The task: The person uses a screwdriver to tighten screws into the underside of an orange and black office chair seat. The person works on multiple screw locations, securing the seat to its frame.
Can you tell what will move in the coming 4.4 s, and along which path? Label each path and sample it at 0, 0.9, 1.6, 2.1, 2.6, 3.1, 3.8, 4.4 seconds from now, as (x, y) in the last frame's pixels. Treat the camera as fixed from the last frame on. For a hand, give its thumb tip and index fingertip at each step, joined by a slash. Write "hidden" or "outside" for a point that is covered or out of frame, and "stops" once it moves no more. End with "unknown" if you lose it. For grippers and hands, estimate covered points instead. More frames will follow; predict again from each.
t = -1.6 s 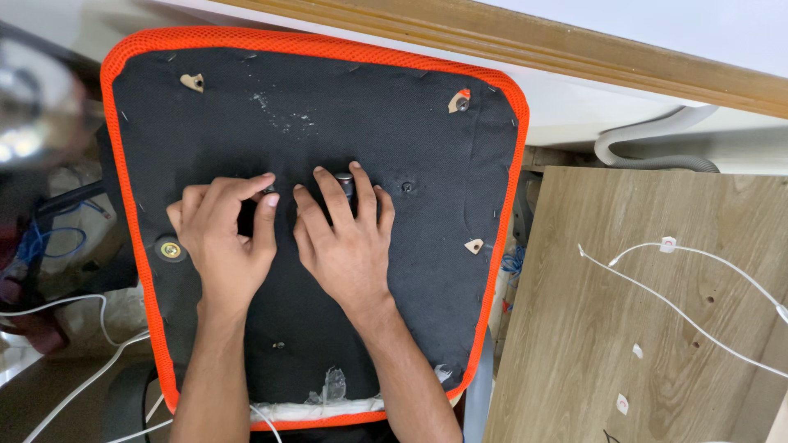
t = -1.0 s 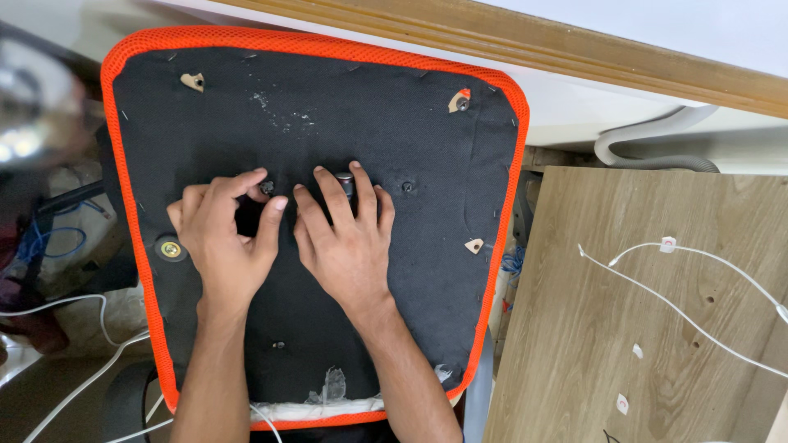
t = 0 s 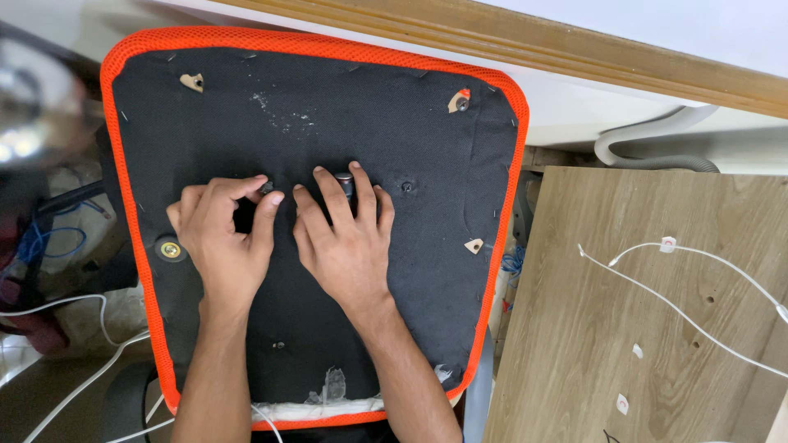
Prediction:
red and black screwdriver: (346, 191) (346, 191) (346, 191) (346, 191) (346, 191) (346, 191) (346, 191) (342, 206)
right hand: (302, 215)/(301, 190) (302, 213)/(300, 189) (302, 213)/(300, 190) (301, 214)/(300, 190) (302, 214)/(301, 190) (302, 215)/(301, 190) (301, 214)/(300, 189) (311, 206)/(317, 175)

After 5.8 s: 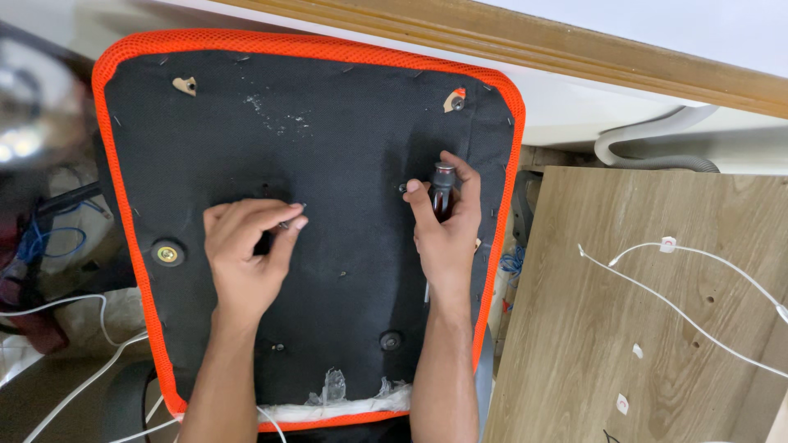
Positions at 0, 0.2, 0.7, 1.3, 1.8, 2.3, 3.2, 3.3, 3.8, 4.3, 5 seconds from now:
red and black screwdriver: (441, 206) (434, 211) (463, 243) (473, 275) (476, 254) (474, 254) (472, 248) (474, 252) (465, 258) (459, 244) (468, 241)
small dark screw: (292, 218) (334, 231) hidden hidden hidden hidden hidden hidden hidden hidden hidden
left hand: (305, 219)/(298, 212) (341, 230)/(339, 223) (370, 254)/(381, 240) (352, 253)/(373, 238) (371, 266)/(379, 250) (375, 259)/(382, 244) (358, 249)/(383, 223) (356, 246)/(379, 218) (376, 237)/(383, 222) (377, 239)/(389, 217) (394, 230)/(395, 198)
right hand: (411, 184)/(439, 159) (407, 188)/(438, 158) (474, 220)/(533, 199) (441, 271)/(511, 263) (450, 247)/(507, 249) (453, 250)/(553, 296) (451, 244)/(519, 291) (452, 247)/(521, 298) (435, 276)/(515, 304) (445, 267)/(505, 275) (445, 258)/(517, 276)

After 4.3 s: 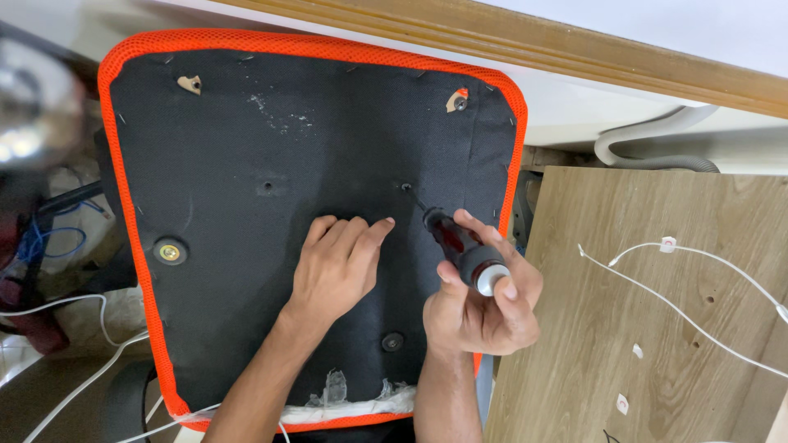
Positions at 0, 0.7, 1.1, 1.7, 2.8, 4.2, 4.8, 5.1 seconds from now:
red and black screwdriver: (459, 244) (469, 241) (459, 235) (455, 235) (461, 246) (480, 209) (495, 202) (495, 213)
left hand: (377, 239)/(390, 217) (394, 230)/(395, 198) (396, 238)/(403, 200) (399, 242)/(408, 198) (400, 244)/(407, 200) (401, 245)/(407, 202) (400, 246)/(407, 204) (381, 237)/(391, 198)
right hand: (446, 267)/(507, 275) (446, 257)/(518, 276) (440, 254)/(504, 265) (448, 263)/(504, 252) (432, 258)/(537, 269) (441, 216)/(486, 191) (451, 211)/(489, 182) (445, 210)/(488, 184)

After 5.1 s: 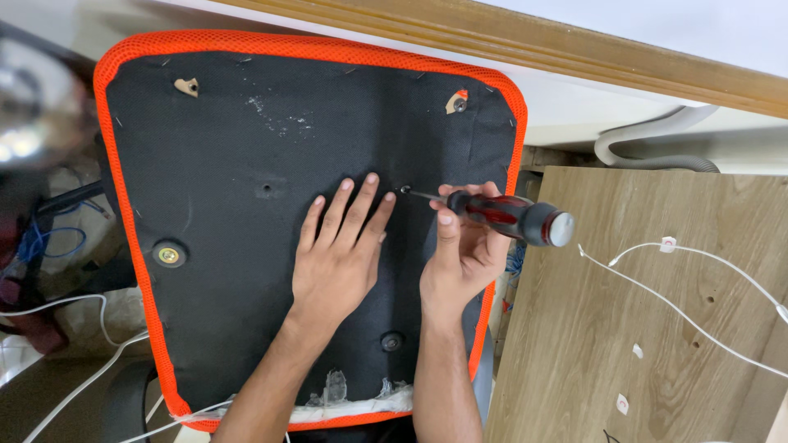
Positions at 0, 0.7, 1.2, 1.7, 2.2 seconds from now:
red and black screwdriver: (495, 213) (498, 205) (488, 213) (488, 231) (502, 213)
left hand: (381, 237)/(391, 197) (390, 242)/(384, 194) (376, 240)/(390, 202) (374, 234)/(384, 200) (407, 224)/(404, 181)
right hand: (445, 210)/(488, 183) (457, 214)/(497, 194) (449, 216)/(491, 191) (438, 217)/(488, 202) (443, 220)/(518, 202)

